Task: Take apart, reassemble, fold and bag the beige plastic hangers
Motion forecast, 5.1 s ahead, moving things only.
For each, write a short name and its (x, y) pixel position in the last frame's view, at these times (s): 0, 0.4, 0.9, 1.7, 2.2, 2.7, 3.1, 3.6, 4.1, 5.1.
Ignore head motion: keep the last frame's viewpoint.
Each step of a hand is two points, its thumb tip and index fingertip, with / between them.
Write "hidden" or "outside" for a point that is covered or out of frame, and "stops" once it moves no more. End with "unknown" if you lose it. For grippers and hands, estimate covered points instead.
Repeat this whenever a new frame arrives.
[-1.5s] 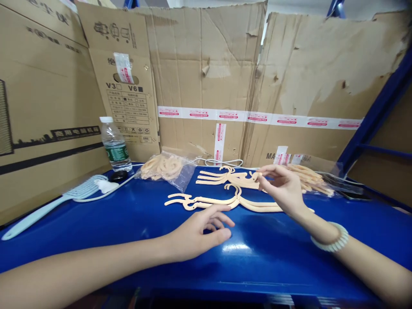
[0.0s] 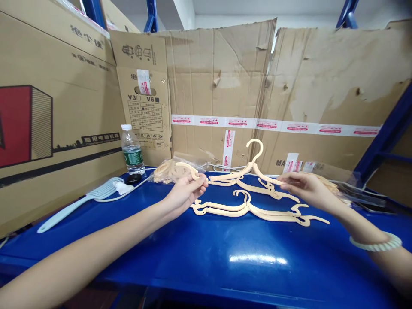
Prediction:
beige plastic hanger: (250, 167) (257, 178) (257, 182) (247, 187) (246, 177) (250, 180) (249, 220) (251, 215) (253, 210) (253, 210)
beige hanger end piece: (191, 171) (198, 173) (198, 175) (194, 178) (192, 185) (189, 196) (180, 220) (192, 208) stops
left hand: (208, 178)/(203, 180) (212, 182)/(205, 184) (211, 184)/(206, 186) (210, 191)/(202, 190) unknown
right hand: (278, 186)/(276, 185) (277, 190)/(280, 188) (277, 192)/(280, 192) (274, 195)/(277, 195) (276, 200)/(278, 198) (283, 205)/(285, 202) (291, 227)/(287, 224) (293, 227)/(291, 224) (294, 217)/(287, 206) (287, 211)/(281, 206)

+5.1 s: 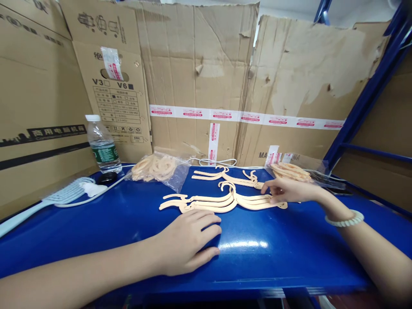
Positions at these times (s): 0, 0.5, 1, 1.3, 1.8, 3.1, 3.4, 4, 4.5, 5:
beige hanger end piece: (254, 179) (254, 179) (254, 179) (253, 177) (254, 177) (251, 176) (251, 176) (231, 181) (193, 193) (180, 181)
left hand: (218, 250)/(222, 238) (211, 238)/(223, 239) (215, 238)/(224, 239) (214, 239)/(223, 239) (214, 240)/(223, 239) (213, 243)/(222, 240) (213, 243)/(223, 240) (225, 239)/(233, 224) (209, 196)/(203, 204) (201, 188)/(192, 193)
right hand: (268, 200)/(263, 195) (262, 180)/(255, 179) (265, 182)/(249, 178) (269, 183)/(252, 182) (267, 183)/(250, 181) (270, 184)/(252, 181) (268, 185)/(250, 178) (244, 195)/(234, 179) (238, 201)/(231, 197) (248, 183)/(248, 185)

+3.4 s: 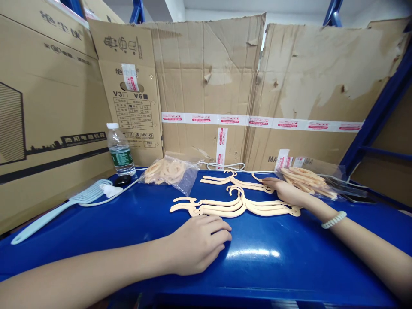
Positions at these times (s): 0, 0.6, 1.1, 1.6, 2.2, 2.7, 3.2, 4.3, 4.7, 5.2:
beige plastic hanger: (232, 179) (232, 179) (232, 179) (232, 180) (246, 168) (248, 177) (242, 180) (244, 166) (239, 193) (243, 220)
beige hanger end piece: (261, 180) (241, 186) (204, 196) (193, 185) (183, 171) (189, 173) (187, 175) (181, 177) (179, 225) (180, 211)
left hand: (223, 247)/(232, 244) (235, 243)/(243, 229) (218, 199)/(213, 208) (211, 192)/(202, 197) (201, 179)/(195, 181) (202, 183)/(196, 184) (199, 184)/(192, 184) (207, 200)/(203, 196) (232, 291)/(247, 279) (232, 283)/(242, 260)
right hand: (278, 191)/(259, 183) (253, 200)/(243, 184) (248, 206)/(240, 202) (258, 188)/(257, 190) (265, 185)/(262, 182) (265, 185)/(264, 184) (264, 188)/(264, 186) (270, 191)/(266, 189) (273, 210)/(270, 208) (282, 227)/(282, 222)

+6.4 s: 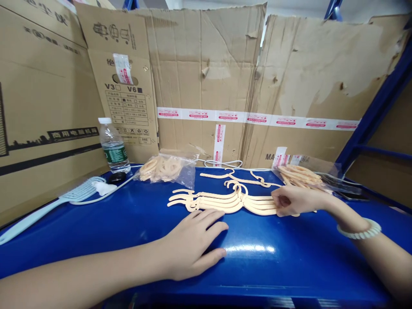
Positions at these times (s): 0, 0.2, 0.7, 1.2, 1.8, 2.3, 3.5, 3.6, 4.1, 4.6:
beige plastic hanger: (230, 175) (230, 175) (230, 175) (230, 175) (230, 175) (230, 175) (232, 176) (232, 176) (239, 161) (248, 171)
beige hanger end piece: (259, 178) (259, 178) (259, 178) (257, 178) (257, 178) (257, 176) (202, 193) (201, 191) (188, 184) (182, 180)
left hand: (223, 252)/(229, 230) (223, 249)/(230, 230) (225, 254)/(230, 235) (225, 256)/(229, 236) (225, 257)/(230, 237) (225, 253)/(231, 237) (213, 195)/(207, 203) (212, 194)/(206, 201) (210, 193)/(199, 194) (203, 185)/(198, 187)
right hand: (278, 214)/(282, 210) (278, 215)/(283, 207) (264, 184)/(260, 181) (262, 186)/(257, 182) (259, 186)/(256, 183) (264, 171)/(260, 175) (257, 184)/(255, 184) (255, 185)/(255, 186) (261, 178)/(264, 178) (265, 185)/(266, 184)

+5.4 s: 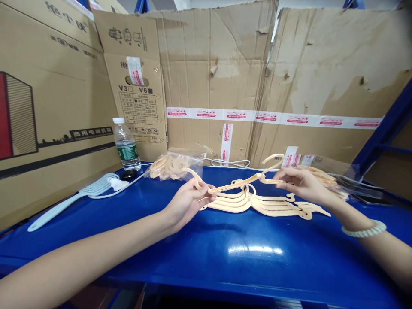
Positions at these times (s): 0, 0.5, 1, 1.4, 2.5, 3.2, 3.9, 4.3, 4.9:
beige plastic hanger: (256, 177) (250, 182) (250, 166) (249, 192) (247, 202) (243, 195) stops
beige hanger end piece: (196, 179) (190, 178) (187, 180) (184, 224) (192, 196) (192, 189) stops
left hand: (212, 185)/(204, 188) (207, 188)/(199, 187) (212, 188)/(205, 188) (237, 267)/(245, 253) (232, 245)/(231, 229) (228, 233)/(229, 212) (222, 219)/(222, 219) (222, 213)/(216, 221) (219, 210)/(220, 216)
right hand: (275, 186)/(275, 185) (273, 196)/(275, 193) (279, 192)/(279, 191) (289, 208)/(290, 208) (283, 210)/(285, 208) (277, 201)/(278, 201) (276, 197)/(283, 199) (271, 196)/(283, 198) (273, 194)/(279, 200)

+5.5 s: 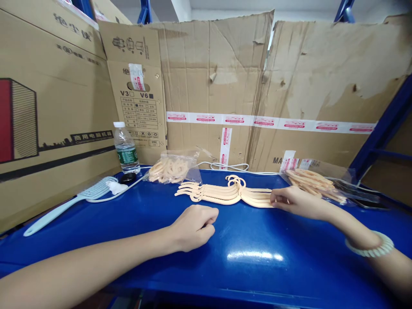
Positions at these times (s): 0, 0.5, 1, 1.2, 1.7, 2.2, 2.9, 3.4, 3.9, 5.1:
beige hanger end piece: (190, 193) (190, 193) (190, 196) (189, 198) (189, 201) (188, 201) (190, 200) (190, 200) (186, 200) (192, 191)
left hand: (207, 228)/(205, 226) (207, 228)/(206, 225) (208, 227)/(207, 226) (209, 226)/(208, 226) (207, 227)/(207, 225) (206, 228)/(205, 227) (200, 234)/(209, 230) (198, 231)/(214, 231) (201, 228)/(212, 222) (210, 211)/(205, 188)
right hand: (272, 203)/(276, 207) (269, 200)/(269, 203) (258, 204)/(260, 207) (255, 202)/(261, 206) (257, 198)/(259, 199) (270, 196)/(270, 199) (277, 178)/(289, 191) (273, 202)/(276, 204) (274, 207)/(279, 210) (277, 213)/(288, 212)

